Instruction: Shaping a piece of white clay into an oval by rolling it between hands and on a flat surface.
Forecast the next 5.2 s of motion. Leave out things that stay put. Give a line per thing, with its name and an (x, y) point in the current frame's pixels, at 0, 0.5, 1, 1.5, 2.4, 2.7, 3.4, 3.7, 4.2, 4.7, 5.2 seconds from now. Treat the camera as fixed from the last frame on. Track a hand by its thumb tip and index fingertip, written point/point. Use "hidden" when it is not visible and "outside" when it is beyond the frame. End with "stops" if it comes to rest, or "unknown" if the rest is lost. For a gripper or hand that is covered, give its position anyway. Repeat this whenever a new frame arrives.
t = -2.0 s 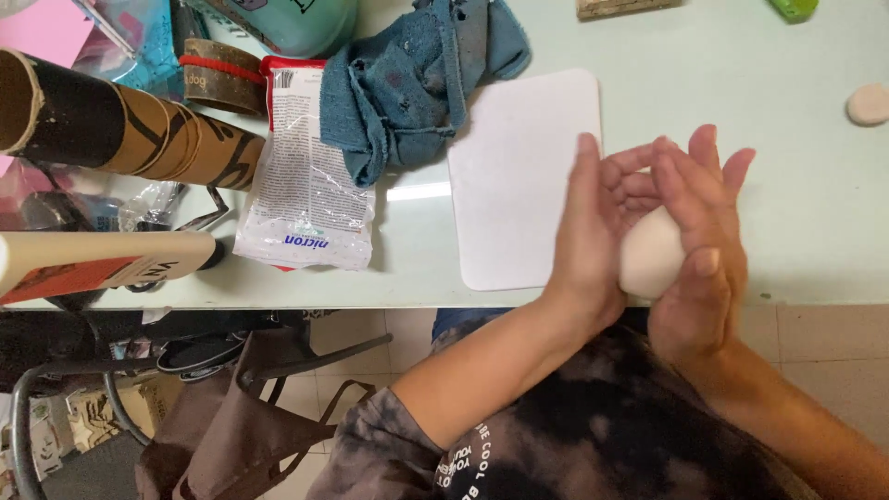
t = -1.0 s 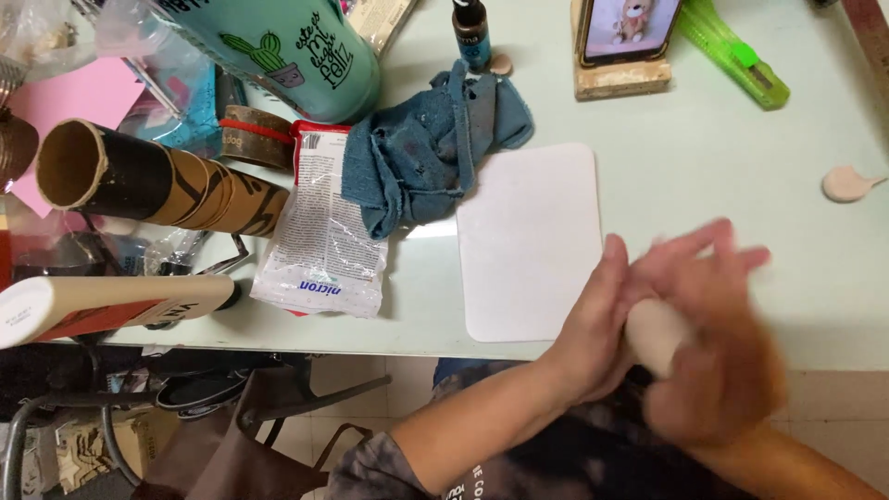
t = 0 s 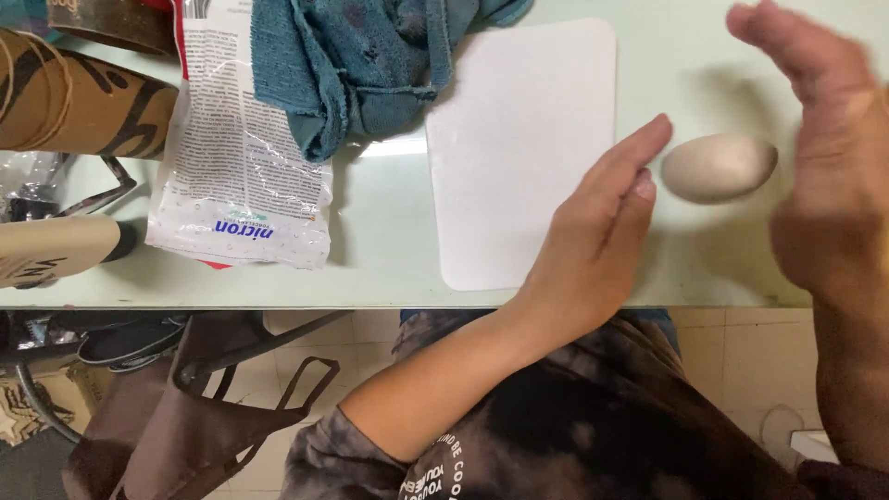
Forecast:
white clay lump: (718, 168) (722, 166) (718, 163) (716, 161) (717, 187) (730, 185) (849, 246) (845, 292) (753, 290) (759, 254) (772, 244)
left hand: (642, 190)/(662, 127) (655, 178)/(692, 111) (840, 60)/outside (761, 17)/(786, 13) (685, 100)/(751, 134) (680, 96)/(742, 126) (805, 208)/(887, 183) (776, 255)/(870, 257) (740, 182)/(795, 148) (723, 68)/outside (586, 67)/outside
right hand: (829, 93)/(765, 17) (853, 65)/outside outside (865, 62)/outside (882, 108)/outside outside outside outside outside (803, 265)/(832, 143) outside

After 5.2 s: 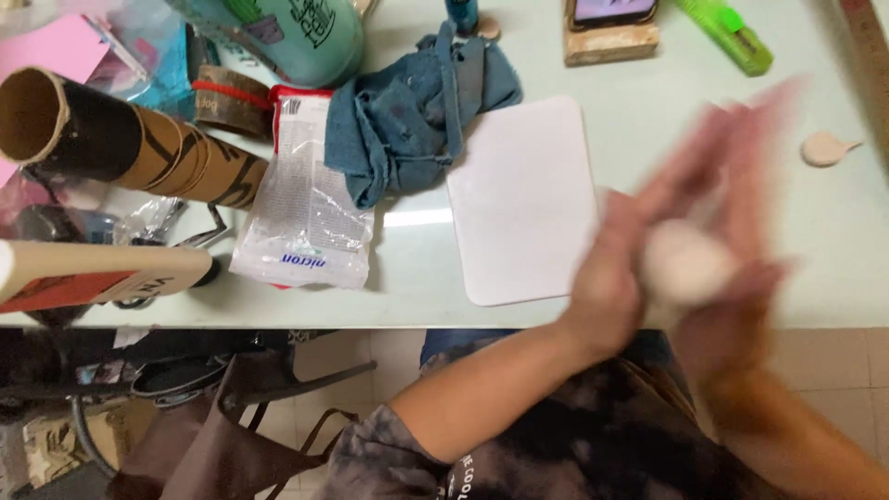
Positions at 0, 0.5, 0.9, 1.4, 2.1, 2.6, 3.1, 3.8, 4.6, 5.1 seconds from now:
white clay lump: (686, 262) (756, 293) (739, 262) (721, 297) (709, 269) (663, 281) (676, 288) (683, 249) (656, 268) (638, 245)
left hand: (550, 153)/(643, 68) (575, 214)/(631, 63) (654, 217)/(694, 151) (609, 180)/(699, 151) (550, 165)/(657, 109) (606, 254)/(683, 81) (571, 200)/(652, 158) (585, 270)/(667, 195) (637, 223)/(669, 223) (592, 213)/(630, 196)
right hand: (775, 278)/(787, 124) (877, 339)/(777, 147) (807, 270)/(815, 268) (859, 300)/(751, 257) (834, 204)/(770, 196) (771, 326)/(729, 217) (778, 253)/(759, 136) (613, 290)/(728, 184) (619, 299)/(657, 221) (622, 281)/(645, 203)

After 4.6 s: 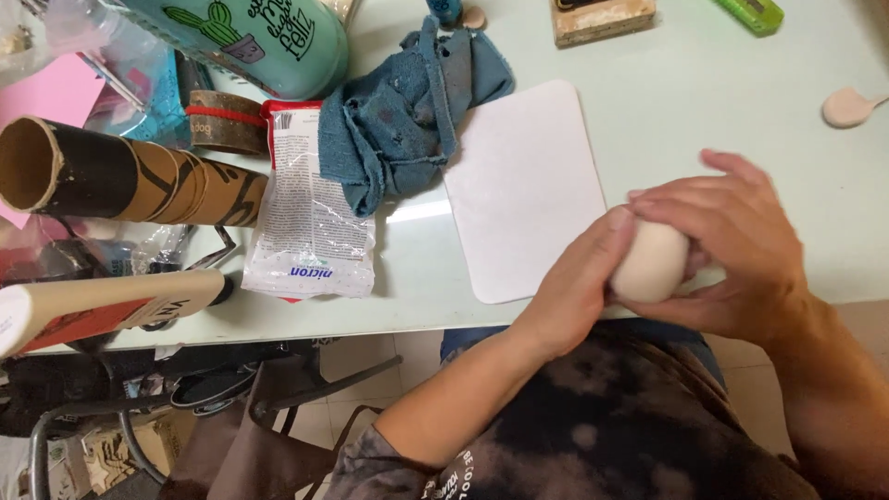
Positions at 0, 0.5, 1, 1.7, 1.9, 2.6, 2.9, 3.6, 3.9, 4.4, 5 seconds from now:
white clay lump: (649, 258) (630, 235) (622, 215) (566, 263) (591, 263) (608, 245) (603, 240) (583, 249) stops
white rounded rectangular board: (525, 193) (525, 193) (531, 195) (572, 192) stops
left hand: (623, 214)/(662, 208) (571, 212)/(616, 186) (502, 320)/(497, 304) (525, 329)/(523, 319) (561, 320)/(548, 310) (557, 310)/(546, 298) (554, 299)/(545, 294) (554, 296)/(544, 290) (555, 297)/(543, 293) (552, 302)/(535, 281) (571, 292)/(550, 236)
right hand: (615, 291)/(644, 210) (618, 272)/(632, 192) (616, 267)/(613, 163) (562, 309)/(555, 224) (583, 302)/(582, 213) (597, 278)/(613, 203) (585, 277)/(605, 195) (575, 283)/(582, 201) (580, 311)/(586, 203) (586, 297)/(583, 200) (600, 309)/(599, 205)

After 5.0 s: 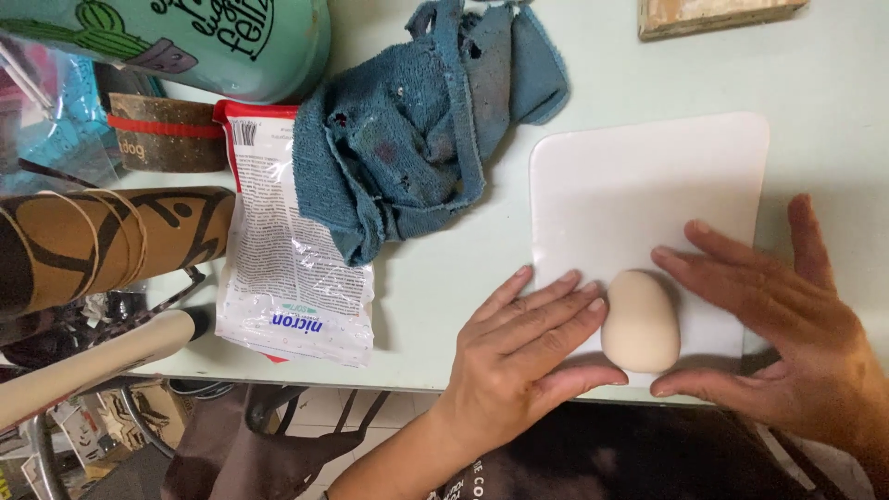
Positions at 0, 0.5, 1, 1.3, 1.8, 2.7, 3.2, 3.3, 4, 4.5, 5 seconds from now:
left hand: (621, 380)/(603, 310) (624, 376)/(609, 311) (644, 402)/(628, 303) (641, 383)/(639, 312) (641, 389)/(636, 305) (632, 387)/(606, 274) (570, 352)/(541, 273) (575, 358)/(546, 278) (622, 398)/(596, 302) (623, 363)/(609, 289) (592, 387)/(582, 324)
right hand: (651, 388)/(672, 265) (637, 373)/(668, 263) (662, 389)/(699, 282) (634, 379)/(654, 298) (636, 394)/(673, 275) (642, 354)/(660, 260) (681, 371)/(718, 240) (676, 369)/(702, 244) (635, 369)/(646, 266) (638, 367)/(640, 268) (679, 394)/(722, 317)

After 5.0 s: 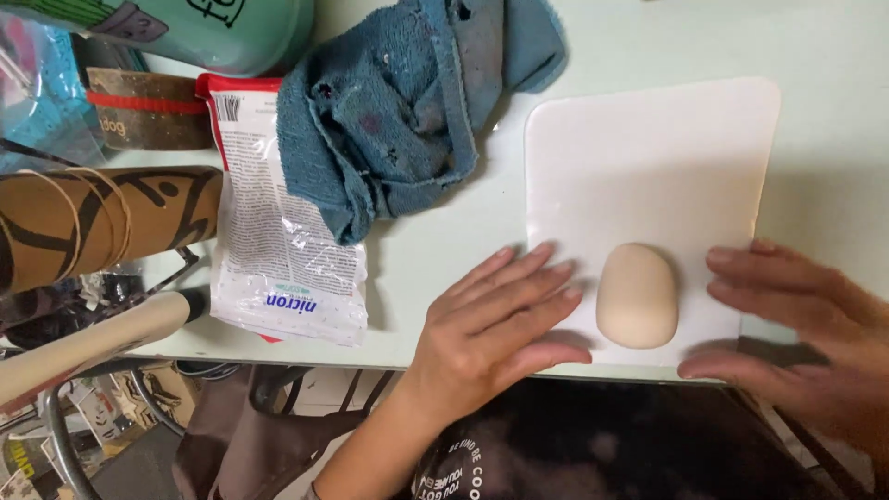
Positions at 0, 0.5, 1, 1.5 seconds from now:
left hand: (587, 363)/(577, 299) (618, 348)/(621, 250) (616, 338)/(618, 251) (618, 352)/(617, 254)
right hand: (677, 370)/(724, 291) (616, 347)/(662, 247) (617, 342)/(663, 249) (637, 353)/(655, 247)

